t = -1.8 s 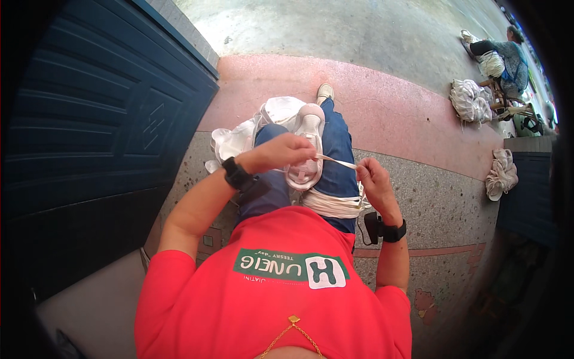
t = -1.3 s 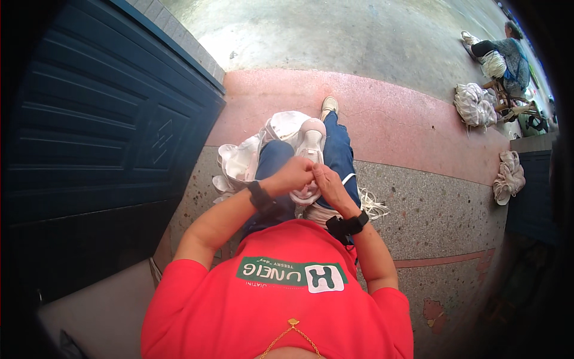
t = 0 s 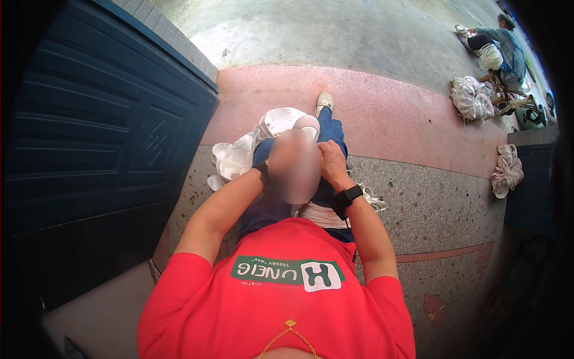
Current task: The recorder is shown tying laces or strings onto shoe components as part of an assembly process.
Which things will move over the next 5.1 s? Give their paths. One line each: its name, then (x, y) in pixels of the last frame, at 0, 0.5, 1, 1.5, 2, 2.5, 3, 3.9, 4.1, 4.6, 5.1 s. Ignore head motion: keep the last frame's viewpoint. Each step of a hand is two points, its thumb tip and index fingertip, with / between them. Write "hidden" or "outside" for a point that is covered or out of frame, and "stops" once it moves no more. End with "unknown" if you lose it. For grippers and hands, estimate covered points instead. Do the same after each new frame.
left hand: (307, 150)/(301, 145) (303, 152)/(304, 141) (208, 125)/(210, 120) (111, 135)/(114, 132) (303, 149)/(303, 155) (315, 148)/(316, 152) (292, 153)/(292, 153) (294, 150)/(290, 150) (297, 158)/(292, 151) (291, 159)/(288, 153) (288, 154)/(287, 154)
right hand: (317, 149)/(319, 150) (310, 148)/(309, 141) (370, 171)/(367, 171) (489, 212)/(490, 205) (322, 167)/(318, 167) (323, 154)/(325, 155) (316, 156)/(320, 157) (313, 160)/(313, 156) (314, 161)/(314, 158) (310, 159)/(308, 154) (308, 161)/(306, 157)

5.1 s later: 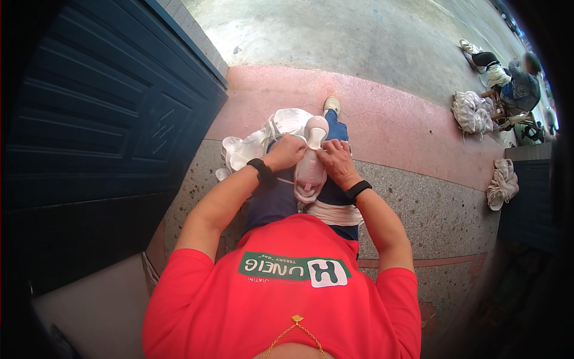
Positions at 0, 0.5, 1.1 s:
left hand: (303, 150)/(301, 150) (302, 150)/(301, 150) (309, 174)/(314, 166)
right hand: (322, 157)/(320, 153) (307, 157)/(312, 156) (319, 184)/(325, 187)

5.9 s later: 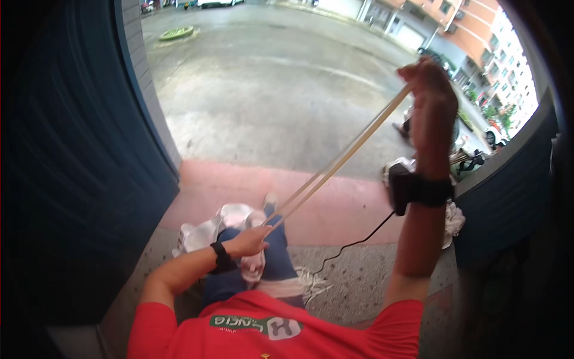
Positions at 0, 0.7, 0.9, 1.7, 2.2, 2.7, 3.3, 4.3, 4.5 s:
flat white shoelace: (327, 173) (251, 234) (252, 236) (252, 235) (254, 236) (253, 235) (259, 234) (247, 237) (255, 241)
left hand: (269, 241)/(272, 229) (111, 175)/(116, 178) (217, 227)/(220, 229) (241, 239)/(239, 240) (247, 246)/(242, 242) (248, 235)/(247, 236) (265, 230)/(265, 222) (239, 236)/(239, 232) (240, 237)/(237, 236)
right hand: (422, 66)/(409, 62) (393, 215)/(390, 215) (278, 249)/(276, 250) (263, 243)/(265, 243) (262, 249)/(267, 248) (262, 244)/(261, 244) (259, 245)/(257, 241) (247, 245)/(248, 244) (250, 248)/(250, 247)

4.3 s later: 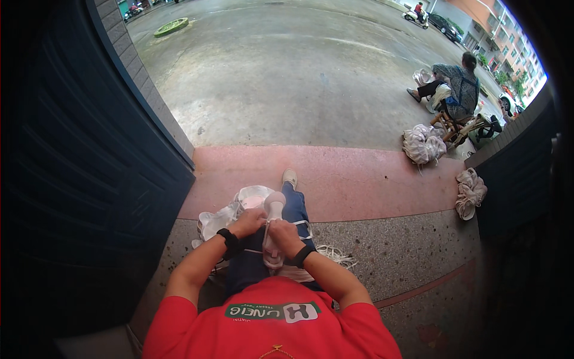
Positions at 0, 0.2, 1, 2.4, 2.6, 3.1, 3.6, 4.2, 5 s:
flat white shoelace: (274, 221) (281, 225) (283, 223) (299, 221) (300, 212) (279, 227) (279, 226) (279, 227) (285, 225)
left hand: (265, 220)/(265, 216) (266, 221)/(263, 220) (272, 221)/(270, 223) (293, 235)/(297, 227) (283, 217)/(287, 215) (211, 202)/(215, 198) (264, 232)/(262, 232) (270, 230)/(268, 230) (283, 221)/(282, 220)
right hand: (274, 229)/(275, 228) (277, 232)/(277, 231) (413, 187)/(408, 196) (454, 137)/(450, 150) (442, 135)/(433, 130) (332, 228)/(330, 233) (292, 231)/(294, 234) stops

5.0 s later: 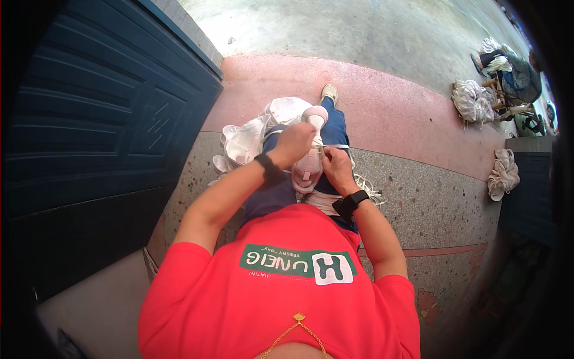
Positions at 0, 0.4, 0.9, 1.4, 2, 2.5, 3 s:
flat white shoelace: (317, 144) (319, 142) (327, 152) (310, 145) (309, 142) (317, 152) (325, 155)
left hand: (314, 139)/(314, 137) (319, 138)/(315, 135) (328, 146)/(326, 142) (297, 142)/(301, 131) (295, 132)/(296, 128) (301, 141)/(303, 139) (312, 155)/(314, 153)
right hand: (323, 157)/(324, 156) (322, 158)/(320, 156) (496, 152)/(488, 146) (345, 136)/(342, 138) (307, 156)/(309, 154) (506, 194)/(500, 197) (502, 208)/(496, 208)

